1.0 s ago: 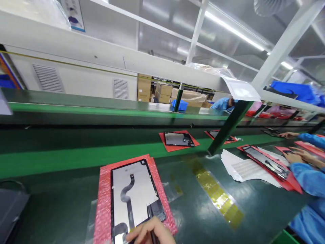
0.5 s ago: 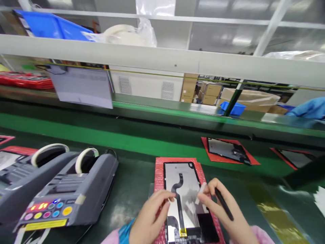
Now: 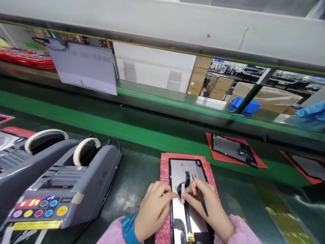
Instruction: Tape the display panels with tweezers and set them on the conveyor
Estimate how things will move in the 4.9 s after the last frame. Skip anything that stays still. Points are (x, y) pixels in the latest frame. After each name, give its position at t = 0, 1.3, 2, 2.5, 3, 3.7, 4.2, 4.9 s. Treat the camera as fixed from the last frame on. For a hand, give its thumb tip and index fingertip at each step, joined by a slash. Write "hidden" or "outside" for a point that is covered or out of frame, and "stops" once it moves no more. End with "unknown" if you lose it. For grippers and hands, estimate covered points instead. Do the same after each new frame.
black tweezers: (202, 201) (195, 166) (234, 151) (258, 215) (233, 211) (265, 209) (261, 212) (262, 213)
display panel on red bubble wrap: (234, 150) (234, 150) (207, 139) (201, 172) (187, 191) stops
left hand: (167, 199)/(179, 200) (169, 204)/(182, 206) (180, 194)/(192, 188) (214, 179)/(212, 174) (177, 196)/(171, 200) (181, 230)/(182, 233) (174, 205)/(183, 193) (183, 236)/(189, 200)
right hand: (181, 192)/(194, 198) (187, 165)/(192, 165) (226, 147)/(230, 153) (235, 203)/(249, 210) (216, 209)/(219, 207) (259, 197)/(242, 191) (248, 199)/(248, 207) (248, 199)/(250, 208)

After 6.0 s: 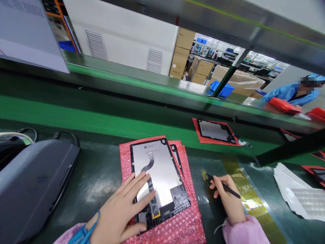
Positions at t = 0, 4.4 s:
black tweezers: (225, 187) (218, 229)
left hand: (148, 223)/(158, 191) outside/(163, 227)
right hand: (213, 176)/(216, 183) (183, 215)/(206, 214)

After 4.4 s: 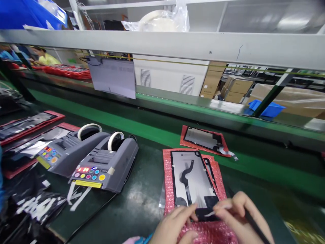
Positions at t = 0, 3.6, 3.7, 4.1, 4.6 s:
black tweezers: (254, 225) hidden outside (282, 227) (275, 220)
display panel on red bubble wrap: (204, 140) (194, 182) (192, 185) stops
left hand: (197, 236)/(200, 214) (187, 192)/(189, 177) (186, 193)/(186, 182) (175, 209)/(178, 216) (184, 200)/(195, 198)

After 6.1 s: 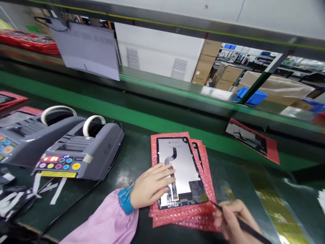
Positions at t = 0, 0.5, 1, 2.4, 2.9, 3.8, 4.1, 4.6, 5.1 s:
black tweezers: (241, 224) (204, 216) (203, 215) (205, 212) (204, 212) hidden hidden (203, 164) (177, 157)
white tape strip: hidden hidden hidden hidden hidden (44, 204) (109, 201) (176, 178) (163, 169)
small yellow tape piece: (204, 198) (176, 197) (175, 198) (175, 198) (177, 198) (174, 201) stops
left hand: (168, 189)/(176, 181) (168, 193)/(178, 186) (169, 195)/(178, 187) (169, 202)/(176, 197) (169, 207)/(177, 202) (59, 203)/(79, 201) (103, 212)/(113, 214) (166, 212)/(175, 194) (160, 187)/(169, 179)
right hand: (222, 205)/(222, 216) (190, 200)/(190, 213) (188, 200)/(189, 214) stops

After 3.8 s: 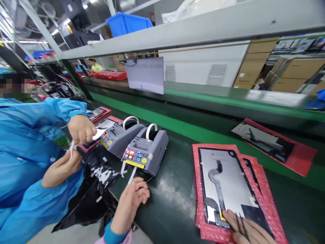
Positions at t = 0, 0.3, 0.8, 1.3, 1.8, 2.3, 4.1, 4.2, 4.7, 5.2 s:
black tweezers: hidden hidden (269, 181) (227, 166) (245, 147) (263, 178) hidden hidden (251, 162) (280, 211)
display panel on red bubble wrap: (229, 190) (229, 190) (229, 190) (229, 190) (224, 188) (224, 182) (258, 121) stops
display panel on red bubble wrap: (263, 141) (263, 141) (263, 141) (263, 141) (263, 141) (263, 141) (205, 115) (206, 113) (219, 158) (236, 179)
white tape strip: (132, 176) (168, 188) (231, 187) (212, 176) (210, 171) hidden hidden hidden hidden hidden
small yellow tape piece: (223, 216) (223, 216) (223, 216) (223, 216) (223, 216) (221, 208) hidden hidden hidden hidden
left hand: (140, 179)/(147, 182) (165, 195)/(170, 201) (220, 219)/(227, 204) (207, 192)/(217, 188) (203, 188)/(209, 178) (210, 179)/(205, 163) (202, 127)/(201, 126) (195, 124)/(194, 122) (210, 164)/(206, 152) (211, 175)/(210, 168)

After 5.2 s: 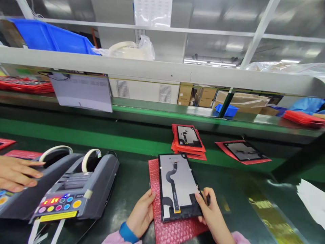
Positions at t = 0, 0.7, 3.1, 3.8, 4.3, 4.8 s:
black tweezers: (207, 199) (250, 213) outside outside (209, 236) (213, 225)
display panel on red bubble wrap: (178, 186) (179, 192) (181, 199) stops
small yellow tape piece: hidden (226, 201) (178, 229) stops
left hand: (162, 192)/(163, 185) (168, 191)/(164, 175) (172, 242)/(179, 220) (172, 243)/(180, 229) (109, 243)/(121, 224) outside/(149, 230)
right hand: (196, 190)/(203, 197) (242, 202)/(238, 205) (188, 228)/outside (189, 226)/(193, 242) unknown

